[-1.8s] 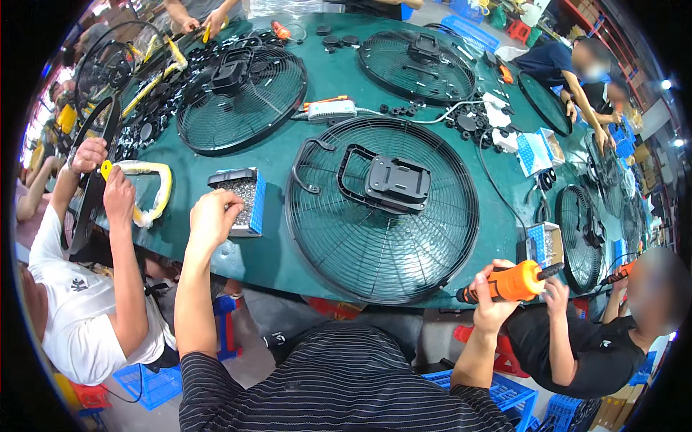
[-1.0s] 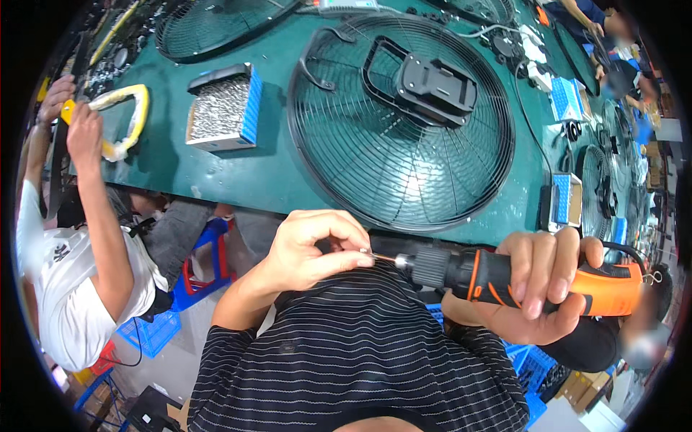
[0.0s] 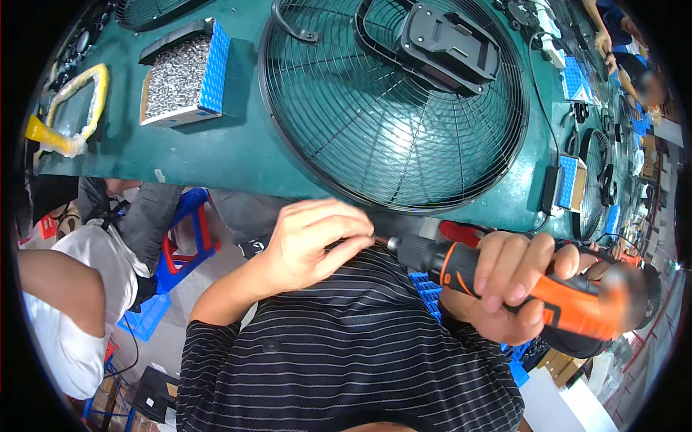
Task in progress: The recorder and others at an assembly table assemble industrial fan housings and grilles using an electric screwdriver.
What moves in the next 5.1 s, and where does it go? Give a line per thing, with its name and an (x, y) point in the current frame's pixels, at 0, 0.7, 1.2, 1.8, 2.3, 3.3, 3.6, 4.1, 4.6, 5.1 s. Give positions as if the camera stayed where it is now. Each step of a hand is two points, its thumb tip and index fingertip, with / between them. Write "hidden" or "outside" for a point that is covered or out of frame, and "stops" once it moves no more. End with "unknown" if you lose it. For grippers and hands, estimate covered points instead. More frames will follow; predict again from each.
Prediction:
orange and black electric screwdriver: (514, 285) (455, 295) (425, 272) (461, 249) (516, 217) (544, 236) (543, 213) (561, 230) (555, 298) (515, 299)
black fan grille assembly with handle: (395, 86) (395, 86) (387, 105) (386, 97) (408, 86) (400, 79) stops
small silver screw: (373, 237) (369, 204) (363, 199) (350, 194) (364, 201) hidden hidden hidden hidden hidden
small silver screw: hidden hidden hidden hidden hidden hidden hidden hidden (398, 240) (396, 210)
left hand: (365, 244)/(366, 231) (356, 212)/(356, 156) (348, 213)/(359, 152) (348, 214)/(358, 152) (295, 38)/(272, 16) (194, 84)/(190, 79) (207, 85)/(205, 75) (188, 71)/(184, 66) (385, 230)/(385, 229) (387, 201)/(387, 214)
right hand: (534, 315)/(577, 258) (413, 318)/(477, 301) (391, 298)/(444, 285) (440, 306)/(441, 295) (501, 211)/(502, 199) (521, 204)/(552, 198) (525, 189)/(548, 182) (551, 203)/(568, 203) (589, 323)/(610, 277) (574, 343)/(605, 299)

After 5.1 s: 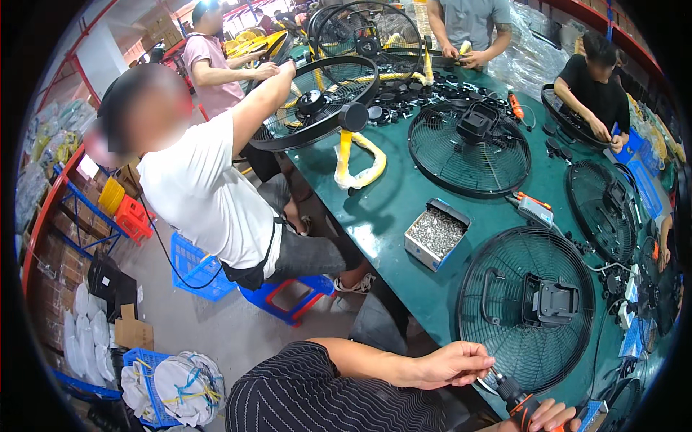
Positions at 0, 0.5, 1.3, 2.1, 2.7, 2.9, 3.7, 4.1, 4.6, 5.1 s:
orange and black electric screwdriver: (528, 414) (526, 414) (509, 398) (516, 399) (523, 421) (524, 420) (528, 410) (527, 407) (510, 402) (507, 391)
small silver screw: (490, 367) (490, 371) (475, 361) (472, 367) hidden hidden (462, 372) (464, 374) (468, 368) (482, 346)
left hand: (490, 360)/(484, 368) (491, 362)/(484, 368) (467, 366)/(482, 332) (460, 367)/(469, 367) (457, 370)/(464, 367) (459, 370)/(465, 367) (459, 368)/(461, 364) (460, 371)/(461, 367) (460, 370)/(467, 352) (460, 366)/(480, 340)
right hand: outside/(578, 424) outside/(577, 420) (485, 413)/(524, 399) (505, 414)/(542, 400) (513, 415)/(537, 409) (515, 413)/(538, 406) (549, 426)/(575, 404) (539, 427)/(565, 400) (485, 416)/(524, 405) (480, 405)/(517, 392)

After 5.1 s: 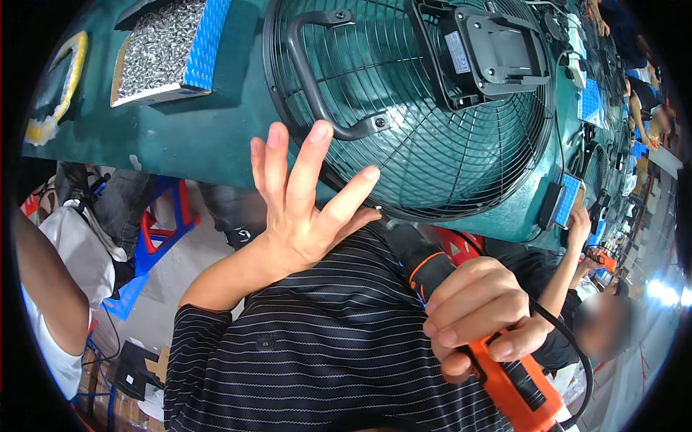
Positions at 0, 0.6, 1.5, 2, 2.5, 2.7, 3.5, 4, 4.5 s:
orange and black electric screwdriver: (476, 324) (463, 318) (560, 299) (549, 291) (541, 269) (550, 283) (554, 328) (556, 327) (494, 358)
black fan grille assembly with handle: (411, 95) (404, 94) (420, 75) (451, 75) stops
small silver screw: (378, 208) (359, 201) hidden hidden hidden hidden hidden hidden hidden
small silver screw: hidden hidden hidden hidden hidden hidden (384, 213) (385, 227) (379, 214)
left hand: (363, 207)/(368, 171) (355, 197)/(363, 131) (373, 198)/(400, 158) (165, 58)/(156, 40) (158, 53)/(159, 46) (159, 53)/(153, 48) (388, 264)/(398, 252) (392, 276)/(408, 259) (391, 232)/(388, 182)
right hand: (431, 361)/(498, 349) (407, 341)/(487, 339) (579, 336)/(609, 299) (539, 272)/(567, 260) (534, 254)/(554, 242) (546, 269)/(566, 252) (571, 341)/(591, 300) (569, 339)/(587, 297) (451, 381)/(499, 372)

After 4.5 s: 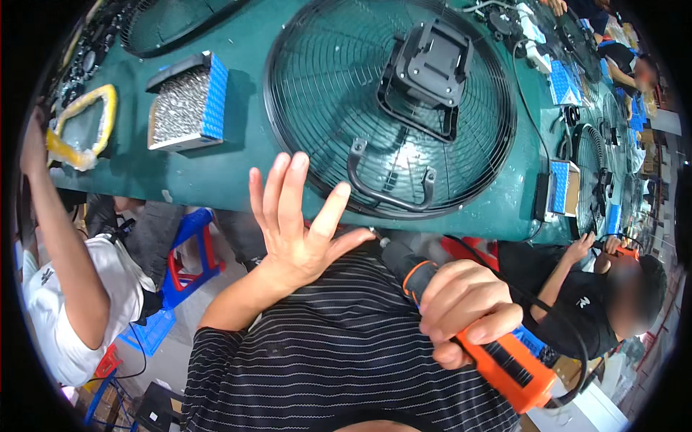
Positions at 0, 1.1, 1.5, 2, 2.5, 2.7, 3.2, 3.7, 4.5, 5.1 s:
orange and black electric screwdriver: (467, 322) (421, 255) (438, 233) (438, 239) (427, 238) (416, 254) (512, 228) (540, 167) (544, 221) (545, 289)
black fan grille assembly with handle: (391, 106) (377, 120) (377, 120) (375, 122) (375, 124) (379, 118) (395, 107) (377, 109) stops
small silver screw: (372, 230) (361, 208) (354, 201) (358, 205) (360, 208) (357, 206) (362, 210) hidden hidden hidden
left hand: (370, 233)/(344, 182) (342, 215)/(339, 149) (344, 213)/(337, 148) (344, 209)/(337, 151) (348, 205)/(339, 151) (347, 212)/(337, 153) (314, 57)/(287, 33) (241, 156)/(211, 120) (182, 108)/(183, 102) (351, 255)/(363, 239)
right hand: (429, 353)/(473, 334) (383, 292)/(426, 258) (412, 282)/(466, 233) (405, 284)/(453, 246) (396, 285)/(420, 259) (391, 302)/(401, 284) (500, 218)/(507, 201) (532, 153)/(530, 140) (524, 206)/(556, 192) (590, 302)/(598, 257)

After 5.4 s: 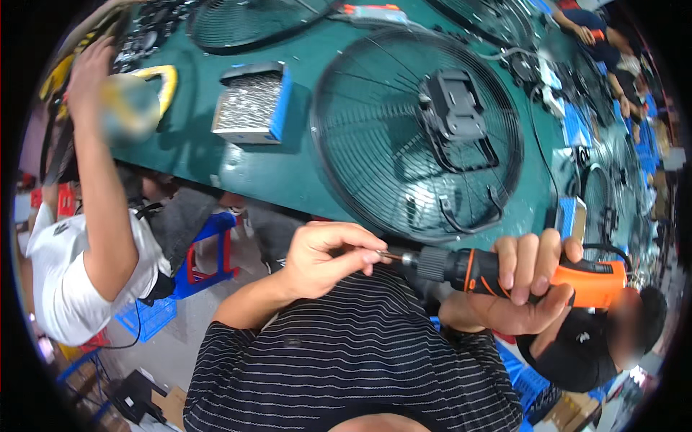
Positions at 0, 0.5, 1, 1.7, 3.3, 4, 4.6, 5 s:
orange and black electric screwdriver: (521, 276) (511, 270) (464, 260) (425, 193) (390, 224) (565, 290) (534, 255) (523, 236)
black fan grille assembly with handle: (416, 135) (416, 135) (416, 135) (395, 147) (385, 141) (429, 137) (512, 78) (495, 19)
small silver screw: (381, 253) (375, 252) (371, 218) (341, 188) hidden hidden hidden hidden
left hand: (371, 254)/(382, 246) (367, 260)/(379, 247) (365, 223)/(349, 181) (348, 215)/(375, 169) (360, 192)/(362, 179) (466, 250)/(493, 222) (594, 53)/(582, 39) (595, 42)/(540, 7)
right hand: (566, 294)/(573, 250) (563, 290)/(571, 239) (438, 287)/(483, 243) (427, 212)/(429, 149) (373, 236)/(368, 224) (591, 290)/(593, 274) (550, 243)/(548, 235) (536, 224)/(535, 215)

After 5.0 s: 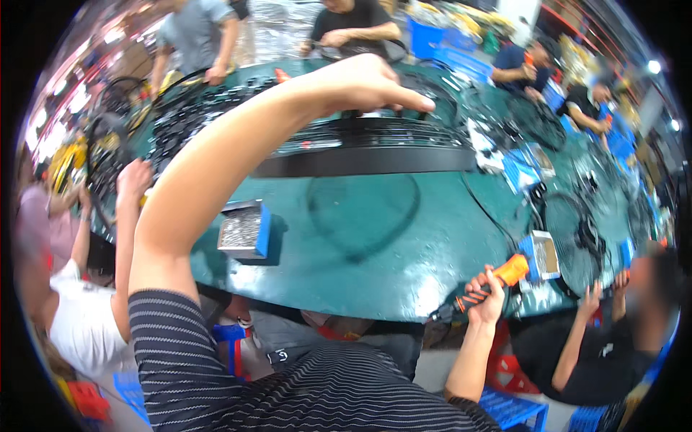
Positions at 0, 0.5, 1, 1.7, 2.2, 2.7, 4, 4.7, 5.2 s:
orange and black electric screwdriver: (483, 289) (478, 292) (493, 285) (495, 251) (494, 266) stops
black fan grille assembly with handle: (357, 143) (272, 65) (208, 126) (220, 138) stops
black fan rim ring: hidden hidden hidden hidden hidden outside hidden (371, 247) (377, 253)
left hand: (426, 109)/(388, 111) (246, 1)/(233, 4) (230, 101)/(214, 108) (283, 206)/(283, 180) (330, 281)/(324, 279) unknown
right hand: (490, 274)/(490, 268) (493, 277)/(485, 269) (497, 281)/(486, 278) (480, 249)/(499, 253) (547, 307)/(554, 303) unknown

